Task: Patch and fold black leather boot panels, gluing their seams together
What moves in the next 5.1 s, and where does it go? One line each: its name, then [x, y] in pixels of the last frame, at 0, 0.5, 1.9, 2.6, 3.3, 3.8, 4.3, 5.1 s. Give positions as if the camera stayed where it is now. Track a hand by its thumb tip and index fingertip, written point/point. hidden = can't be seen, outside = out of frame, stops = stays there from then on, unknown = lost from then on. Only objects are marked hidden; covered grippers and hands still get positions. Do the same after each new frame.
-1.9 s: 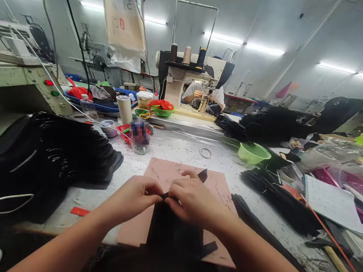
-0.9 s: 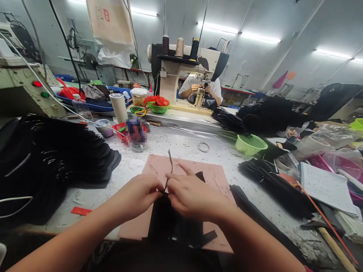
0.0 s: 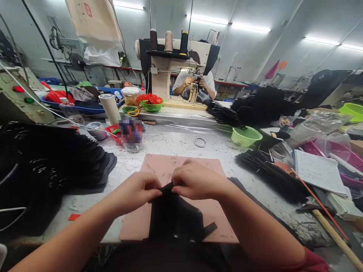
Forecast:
black binding strip: [167, 187] [165, 184] [172, 178] [176, 176] [177, 174] [178, 174] stops
left hand: [161, 193]/[158, 197] [161, 189]/[166, 188] [167, 184]/[168, 187] [168, 186]/[173, 187] [171, 179]/[173, 181] [173, 181]/[176, 181] [173, 181]/[177, 179] [171, 184]/[177, 181]
right hand: [176, 189]/[178, 191] [171, 181]/[174, 185] [177, 180]/[178, 181] [176, 181]/[176, 183] [182, 179]/[188, 183] [185, 182]/[189, 184] [183, 185]/[185, 188] [185, 184]/[188, 189]

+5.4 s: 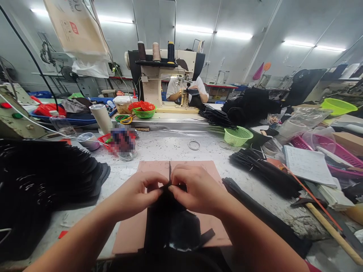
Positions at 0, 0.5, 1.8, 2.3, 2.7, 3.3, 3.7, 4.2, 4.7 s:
black binding strip: [170, 182] [170, 182] [167, 177] [166, 179] [167, 182] [167, 181] [167, 179] [165, 179] [165, 175]
left hand: [162, 190]/[170, 187] [170, 187]/[167, 193] [163, 181]/[165, 189] [162, 183]/[164, 190] [166, 186]/[165, 194] [162, 185]/[166, 190] [164, 182]/[164, 189] [160, 182]/[164, 189] [161, 181]/[168, 183]
right hand: [174, 188]/[177, 192] [173, 186]/[175, 191] [172, 184]/[175, 190] [174, 184]/[175, 189] [171, 190]/[173, 192] [173, 186]/[177, 188] [170, 187]/[173, 188] [168, 183]/[171, 185] [168, 178]/[172, 172]

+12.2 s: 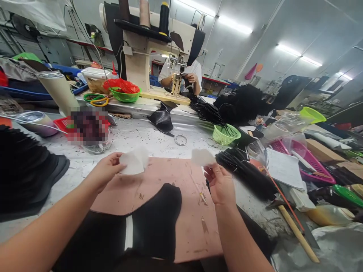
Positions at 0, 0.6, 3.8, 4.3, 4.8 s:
white reinforcement patch: [130, 162] [137, 174] hidden hidden [125, 161]
white reinforcement patch: [142, 156] [159, 175] [172, 162] stops
white reinforcement patch: hidden hidden hidden outside [253, 231]
left hand: [132, 164]/[130, 157] [131, 172]/[135, 168] unknown
right hand: [213, 163]/[210, 165] [163, 167]/[163, 168] unknown

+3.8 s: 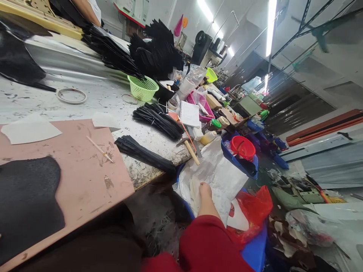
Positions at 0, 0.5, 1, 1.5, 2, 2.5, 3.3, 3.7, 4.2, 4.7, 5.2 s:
black leather boot panel with white seam tape: [26, 204] [26, 204] [26, 204] [26, 204] [26, 204] [26, 204] [26, 204] [26, 204] [26, 204] outside outside
white reinforcement patch: [31, 131] [31, 131] [31, 131] [31, 131] [31, 131] [31, 131] [31, 131] [31, 131] [31, 131] [3, 120] hidden
white reinforcement patch: hidden [196, 192] [143, 176] outside [18, 213] [26, 202] [28, 200] [23, 204] [23, 153] stops

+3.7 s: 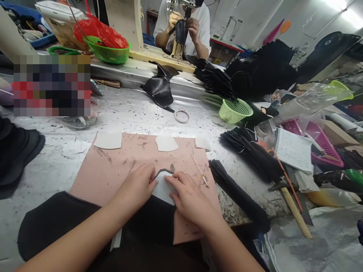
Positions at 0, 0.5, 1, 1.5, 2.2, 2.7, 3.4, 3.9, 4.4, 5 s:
black leather boot panel with white seam tape: [119, 229] [119, 229] [117, 226] [139, 201] [129, 197] [129, 197] [129, 197] [129, 197] [132, 183] [135, 171]
white reinforcement patch: [167, 143] [167, 143] [170, 129] [122, 217] [71, 236] [61, 238] [67, 231] [75, 219] stops
white reinforcement patch: [163, 187] [167, 150] stops
left hand: [153, 180]/[150, 183] [132, 201]/[143, 198] [111, 248]/[129, 221] [89, 246]/[101, 240] outside/[77, 256] outside/[79, 254] [83, 235]/[96, 223] [85, 231]/[95, 215] unknown
right hand: [174, 193]/[163, 178] [167, 200]/[164, 199] [175, 128]/[175, 131] [139, 205]/[144, 194] [98, 224]/[104, 211] [107, 217]/[106, 211] [113, 210]/[110, 203] [103, 250]/[111, 204] [227, 175]/[225, 173] [233, 172]/[230, 172]

